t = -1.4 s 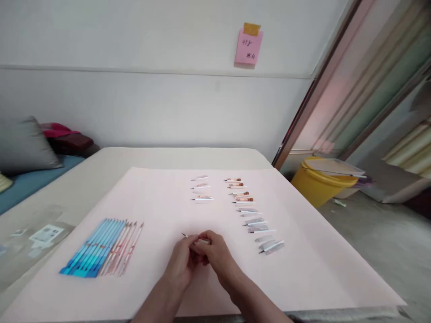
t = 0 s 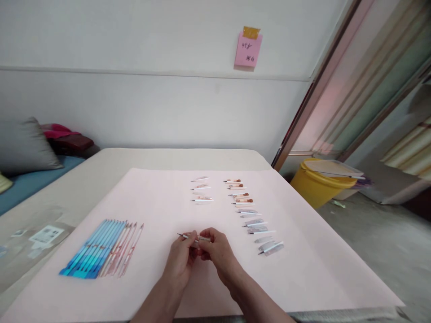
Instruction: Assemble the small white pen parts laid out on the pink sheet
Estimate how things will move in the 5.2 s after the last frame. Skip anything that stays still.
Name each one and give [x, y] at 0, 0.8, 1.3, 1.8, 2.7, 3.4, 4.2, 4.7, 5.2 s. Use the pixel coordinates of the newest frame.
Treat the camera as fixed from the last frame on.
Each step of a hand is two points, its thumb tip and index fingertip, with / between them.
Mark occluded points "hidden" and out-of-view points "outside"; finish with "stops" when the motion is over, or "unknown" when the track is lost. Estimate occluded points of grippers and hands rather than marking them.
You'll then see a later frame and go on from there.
slim white and pink pen: [194, 237] [204, 214] stops
slim white and pink pen: [133, 249] [133, 249] [133, 249] [133, 249] [133, 249] [140, 252] [149, 255] [154, 264] [161, 273]
left hand: [197, 231]/[196, 236] [186, 231]/[185, 230] [194, 230]/[194, 233] [187, 230]/[189, 233] [176, 226]/[179, 227] [143, 236]/[145, 233] [147, 236]/[149, 230] [158, 236]/[162, 229] [167, 243]/[174, 229]
right hand: [197, 241]/[200, 237] [209, 215]/[210, 214] unknown

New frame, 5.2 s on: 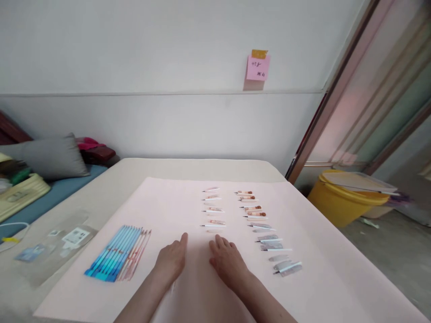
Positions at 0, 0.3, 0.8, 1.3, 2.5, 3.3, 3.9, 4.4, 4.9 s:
slim white and pink pen: [173, 284] [173, 284] [192, 250] [202, 245] [199, 249] [199, 248] [199, 247] stops
left hand: [180, 252]/[186, 238] [180, 253]/[187, 238] [191, 243]/[187, 223] [199, 239]/[201, 234] [195, 234]/[196, 239] [197, 237]/[194, 243] [196, 237]/[194, 243] [197, 238]/[197, 241] [198, 238]/[199, 237]
right hand: [216, 258]/[211, 246] [215, 263]/[209, 252] [205, 262]/[197, 258] [205, 248]/[202, 260] [203, 253]/[205, 266] [204, 252]/[210, 267] [204, 253]/[208, 268] [205, 253]/[207, 266] [205, 251]/[206, 262]

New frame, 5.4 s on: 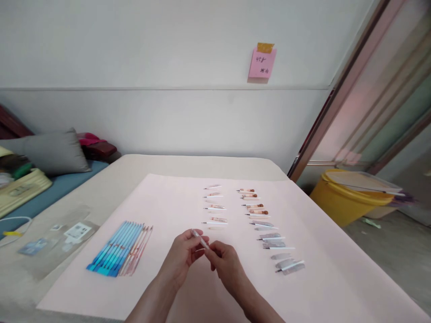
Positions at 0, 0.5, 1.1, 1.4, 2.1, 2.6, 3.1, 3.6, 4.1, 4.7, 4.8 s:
right hand: [207, 248]/[208, 259] [207, 248]/[208, 259] [207, 249]/[208, 260] [207, 249]/[207, 259] [207, 251]/[208, 260] [206, 251]/[209, 261] [206, 251]/[208, 262] [205, 252]/[208, 264] [204, 251]/[205, 261] [205, 252]/[201, 253] [205, 252]/[200, 249]

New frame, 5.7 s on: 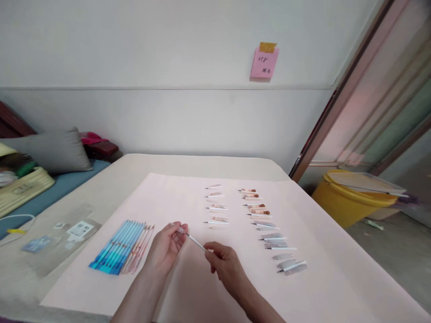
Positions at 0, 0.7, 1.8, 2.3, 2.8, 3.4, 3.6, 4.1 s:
left hand: [181, 224]/[179, 224] [179, 223]/[177, 223] [196, 234]/[194, 233] [186, 227]/[182, 227] stops
right hand: [208, 252]/[202, 250] [209, 250]/[203, 249] [208, 250]/[205, 248] [209, 251]/[205, 252] [209, 248]/[205, 250] [217, 239]/[212, 237] [214, 241]/[209, 242] [210, 250]/[205, 252]

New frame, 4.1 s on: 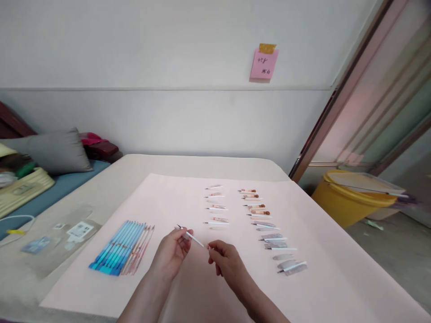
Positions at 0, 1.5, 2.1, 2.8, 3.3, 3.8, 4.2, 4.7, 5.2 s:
slim white and pink pen: [191, 236] [197, 241] [200, 244] [203, 250] [199, 245] [196, 243] [195, 241] [194, 240] [197, 241]
left hand: [188, 229]/[185, 229] [193, 233]/[192, 234] [197, 236]/[194, 236] [202, 239]/[199, 239] [196, 234]/[193, 234] [194, 233]/[192, 234] [192, 232]/[190, 232] [191, 232]/[188, 232] [194, 234]/[192, 234]
right hand: [210, 250]/[205, 252] [208, 256]/[205, 262] [206, 257]/[206, 268] [207, 266]/[204, 272] [205, 260]/[206, 270] [208, 259]/[203, 262] [208, 259]/[204, 263] [206, 257]/[204, 263] [206, 255]/[205, 263]

